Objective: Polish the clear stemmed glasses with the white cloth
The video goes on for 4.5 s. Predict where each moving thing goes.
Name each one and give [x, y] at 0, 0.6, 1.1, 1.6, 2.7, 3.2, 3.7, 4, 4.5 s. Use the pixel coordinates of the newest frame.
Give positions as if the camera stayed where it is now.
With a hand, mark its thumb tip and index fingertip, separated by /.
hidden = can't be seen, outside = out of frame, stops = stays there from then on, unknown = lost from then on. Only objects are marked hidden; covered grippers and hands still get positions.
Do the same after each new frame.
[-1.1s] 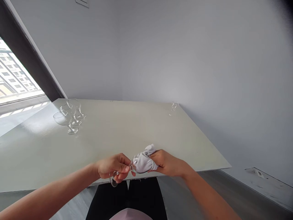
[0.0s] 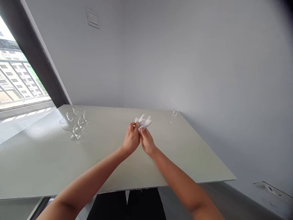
white cloth: [143, 122] [133, 141] [134, 137] [133, 144] [136, 139] [141, 137] stops
clear stemmed glass: [141, 124] [130, 128] [127, 130] [128, 126] [63, 137] stops
clear stemmed glass: [174, 116] [174, 116] [174, 116] [174, 116] [174, 116] [174, 116] [157, 117] [141, 119] [116, 124]
left hand: [138, 131]/[140, 125] [134, 129]/[135, 128] [127, 126]/[129, 129] [128, 125]/[123, 121] [72, 136]/[55, 131] [90, 146]/[79, 140] [95, 145]/[92, 139] [130, 130]/[128, 124] [122, 125]/[118, 122]
right hand: [142, 128]/[138, 125] [137, 133]/[134, 137] [134, 142]/[131, 139] [138, 133]/[135, 136] [142, 137]/[139, 132] [172, 124]/[173, 120] unknown

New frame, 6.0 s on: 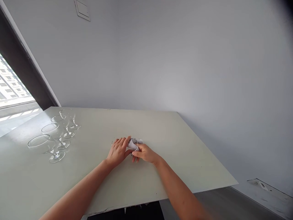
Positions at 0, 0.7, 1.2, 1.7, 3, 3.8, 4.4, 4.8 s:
white cloth: [134, 145] [135, 144] [139, 146] [139, 146] [141, 143] [141, 146] [145, 137] [134, 141]
clear stemmed glass: [127, 145] [129, 142] [136, 142] [135, 144] [139, 146] [143, 134] [125, 134] [127, 137]
left hand: [132, 148]/[131, 138] [130, 145]/[131, 137] [133, 143]/[132, 140] [131, 147]/[131, 141] [133, 147]/[136, 139] [142, 135]/[139, 128] [127, 132]/[128, 131] [128, 134]/[124, 128]
right hand: [133, 152]/[127, 147] [135, 149]/[132, 147] [142, 142]/[136, 143] [142, 140]/[137, 143] [145, 135]/[140, 137] [146, 136]/[139, 139] [152, 131]/[147, 134] [132, 146]/[131, 136]

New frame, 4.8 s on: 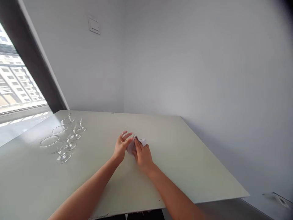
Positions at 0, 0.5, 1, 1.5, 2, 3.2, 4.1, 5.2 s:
white cloth: [137, 144] [136, 155] [138, 157] [138, 146] [147, 143] [155, 139] [158, 140] [123, 155]
clear stemmed glass: [130, 140] [133, 139] [135, 137] [128, 139] [131, 137] [67, 165] hidden [40, 170]
left hand: [131, 137]/[127, 131] [135, 142]/[134, 130] [138, 145]/[141, 142] [129, 137]/[131, 139] [134, 139]/[136, 141] [79, 165]/[80, 161] unknown
right hand: [135, 149]/[134, 139] [135, 153]/[133, 150] [140, 145]/[137, 151] [142, 145]/[139, 141] [149, 139]/[146, 140] [159, 135]/[159, 135] [161, 134]/[159, 133] [111, 178]/[116, 157]

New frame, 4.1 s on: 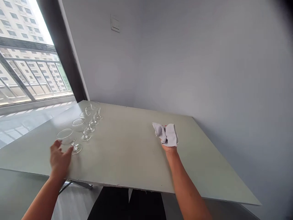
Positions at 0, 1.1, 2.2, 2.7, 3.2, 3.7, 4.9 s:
white cloth: [166, 134] [133, 143] [205, 135] [167, 134] [141, 168] [206, 168] [147, 145]
right hand: [170, 129]/[168, 128] [122, 159]/[126, 144] [193, 135]/[198, 133] [159, 142]/[161, 134] [137, 195]/[135, 168] [200, 165]/[198, 166] [147, 142]/[146, 139]

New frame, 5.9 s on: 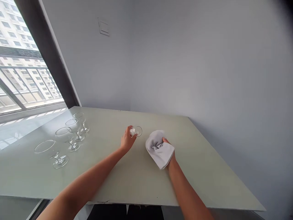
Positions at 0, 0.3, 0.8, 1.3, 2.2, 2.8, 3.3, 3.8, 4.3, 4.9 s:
white cloth: [159, 149] [151, 148] [143, 152] [145, 151] [148, 153] [148, 152] [148, 148] [149, 146] [147, 147] [147, 137]
clear stemmed glass: [135, 131] [137, 136] [137, 141] [142, 141] [142, 148] [144, 146] [145, 141] [145, 141] [141, 145] [143, 140]
left hand: [135, 134]/[133, 128] [137, 138]/[136, 131] [140, 144]/[141, 139] [144, 145]/[147, 139] [141, 147]/[139, 153] [143, 146]/[139, 151] [142, 143]/[146, 139] [142, 144]/[142, 142] [140, 147]/[135, 151] [141, 147]/[139, 150]
right hand: [164, 138]/[159, 140] [153, 142]/[151, 136] [141, 152]/[138, 149] [151, 141]/[147, 146] [148, 156]/[147, 157] [149, 151]/[147, 152] [153, 142]/[149, 145] [150, 144]/[147, 146] [148, 152]/[145, 150] [144, 145]/[140, 140]

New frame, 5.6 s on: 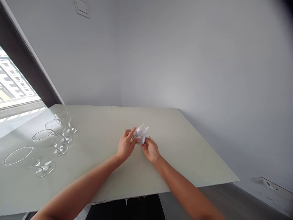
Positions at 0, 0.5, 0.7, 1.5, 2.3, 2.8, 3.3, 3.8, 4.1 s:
white cloth: [141, 134] [141, 144] [139, 150] [135, 142] [130, 153] [134, 150] [134, 150] [131, 149] [126, 147]
clear stemmed glass: [140, 133] [139, 133] [135, 137] [127, 133] [123, 130] [157, 117] [174, 117] [171, 118] [171, 118]
left hand: [137, 137]/[136, 128] [139, 138]/[139, 130] [139, 143]/[138, 127] [131, 131]/[134, 133] [130, 132]/[124, 125] [140, 146]/[140, 139] [134, 137]/[136, 135] [122, 130]/[121, 126] [85, 124]/[74, 125]
right hand: [144, 137]/[142, 135] [141, 141]/[139, 141] [141, 143]/[139, 147] [135, 150]/[132, 145] [135, 140]/[134, 135] [154, 120]/[154, 119] [170, 120]/[170, 119] [132, 149]/[130, 143] [127, 154]/[124, 149]

